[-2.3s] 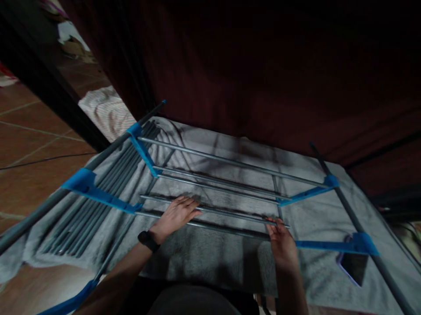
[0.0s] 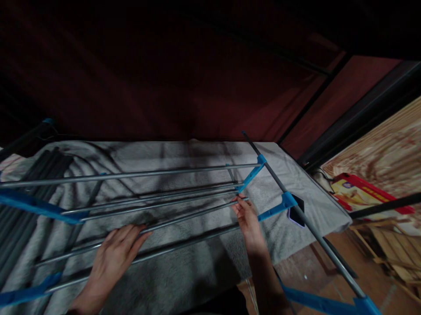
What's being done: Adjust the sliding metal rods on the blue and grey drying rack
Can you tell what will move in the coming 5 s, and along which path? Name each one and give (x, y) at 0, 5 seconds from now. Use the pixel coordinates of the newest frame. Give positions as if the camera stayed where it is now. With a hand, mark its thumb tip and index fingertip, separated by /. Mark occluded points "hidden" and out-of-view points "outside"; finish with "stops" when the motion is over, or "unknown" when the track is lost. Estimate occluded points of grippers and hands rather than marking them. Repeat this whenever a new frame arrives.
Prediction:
grey metal rod: (159, 226) (185, 222)
left hand: (143, 238)/(147, 233) (161, 233)/(156, 233)

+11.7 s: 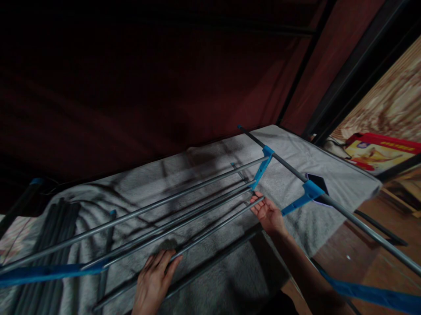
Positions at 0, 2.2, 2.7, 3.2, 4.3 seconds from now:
grey metal rod: (195, 242) (210, 238) (208, 240) (206, 238) (186, 243)
left hand: (176, 262)/(178, 256) (188, 259)/(184, 258) (183, 260)/(182, 256) (157, 270)/(162, 264) (140, 287)/(157, 269)

